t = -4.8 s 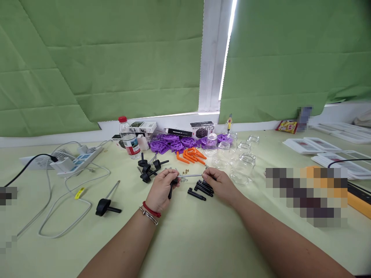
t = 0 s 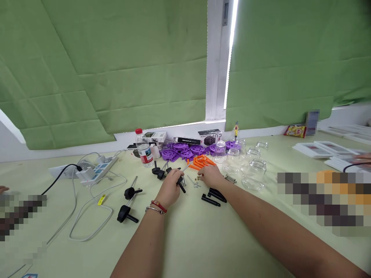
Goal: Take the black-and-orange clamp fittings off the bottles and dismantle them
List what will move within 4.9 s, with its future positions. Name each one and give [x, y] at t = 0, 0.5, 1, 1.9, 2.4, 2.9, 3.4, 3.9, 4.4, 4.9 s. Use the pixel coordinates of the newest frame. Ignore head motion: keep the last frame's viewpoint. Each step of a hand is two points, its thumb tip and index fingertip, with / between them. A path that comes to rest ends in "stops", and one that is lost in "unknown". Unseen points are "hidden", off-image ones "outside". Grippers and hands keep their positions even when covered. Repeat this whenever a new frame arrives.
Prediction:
black knob fitting with metal rod: [179, 180] [185, 183] [193, 184] stops
left hand: [175, 186]/[186, 176] [184, 192]/[192, 183] [196, 186]/[196, 188] stops
right hand: [201, 178]/[199, 178] [211, 173]/[210, 173] [217, 179]/[217, 178] [216, 182]/[216, 182] [216, 183]/[216, 187] [215, 182]/[220, 189] [214, 178]/[217, 187] stops

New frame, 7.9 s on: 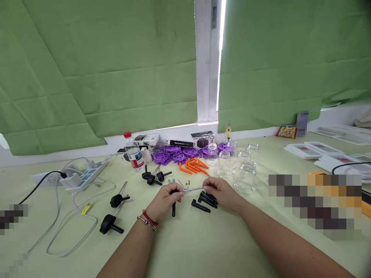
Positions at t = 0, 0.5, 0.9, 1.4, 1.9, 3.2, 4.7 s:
black knob fitting with metal rod: [174, 192] [175, 193] [174, 192] [174, 193] [147, 179] [128, 195] [128, 195]
black knob fitting with metal rod: [151, 179] [151, 179] [151, 179] [151, 179] hidden [150, 182] [175, 194]
left hand: [184, 193]/[184, 196] [185, 193]/[184, 196] [184, 193]/[184, 196] [184, 194]/[184, 197] [153, 175]/[148, 172] [153, 187]/[153, 181] [175, 196]/[185, 194]
right hand: [205, 187]/[205, 191] [204, 185]/[208, 194] [203, 188]/[203, 189] [204, 191]/[204, 195] [204, 186]/[203, 184] [202, 189]/[201, 189] [206, 182]/[206, 181]

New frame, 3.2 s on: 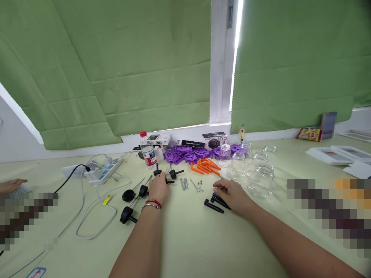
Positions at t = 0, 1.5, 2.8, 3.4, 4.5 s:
black knob fitting with metal rod: [163, 178] [189, 191] [190, 193] stops
left hand: [166, 183]/[166, 178] [188, 194]/[199, 193] [188, 196]/[200, 196] stops
right hand: [215, 189]/[213, 189] [220, 182]/[219, 181] [219, 185]/[218, 187] [218, 184]/[221, 193] [217, 182]/[223, 194]

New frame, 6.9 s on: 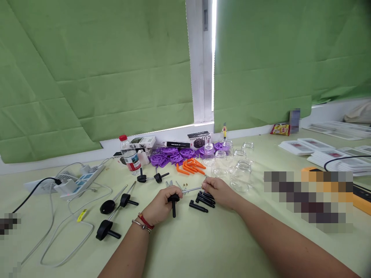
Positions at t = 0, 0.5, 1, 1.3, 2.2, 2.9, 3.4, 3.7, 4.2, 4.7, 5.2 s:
black knob fitting with metal rod: [174, 198] [173, 198] [173, 197] [173, 198] [174, 197] [174, 198] [174, 198] [173, 198] [147, 182] [135, 195] hidden
left hand: [172, 203]/[183, 199] [173, 202]/[183, 200] [172, 202]/[183, 200] [174, 201]/[183, 199] [174, 201]/[183, 200] [174, 202]/[183, 200] [174, 202]/[183, 200] [175, 202]/[183, 200] [149, 185]/[154, 176] [135, 198]/[138, 194] [145, 184]/[148, 176]

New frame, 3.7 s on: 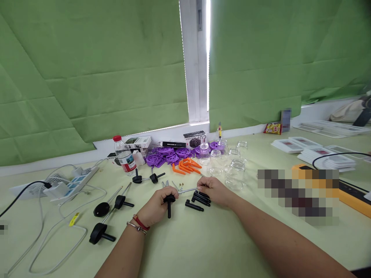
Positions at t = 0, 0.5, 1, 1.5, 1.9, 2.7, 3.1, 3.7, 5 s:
black knob fitting with metal rod: [169, 198] [142, 183] [131, 197] hidden hidden hidden hidden [122, 201] [122, 201]
black knob fitting with metal rod: [137, 179] [137, 179] [137, 179] [134, 180] [132, 180] [128, 182] [123, 180] [141, 177] [163, 188]
left hand: [171, 202]/[178, 200] [144, 187]/[149, 177] [131, 200]/[133, 195] [140, 185]/[144, 177] [137, 186]/[141, 182] [132, 186]/[135, 184] [130, 180]/[131, 174] [144, 180]/[150, 173] [162, 180]/[168, 181]

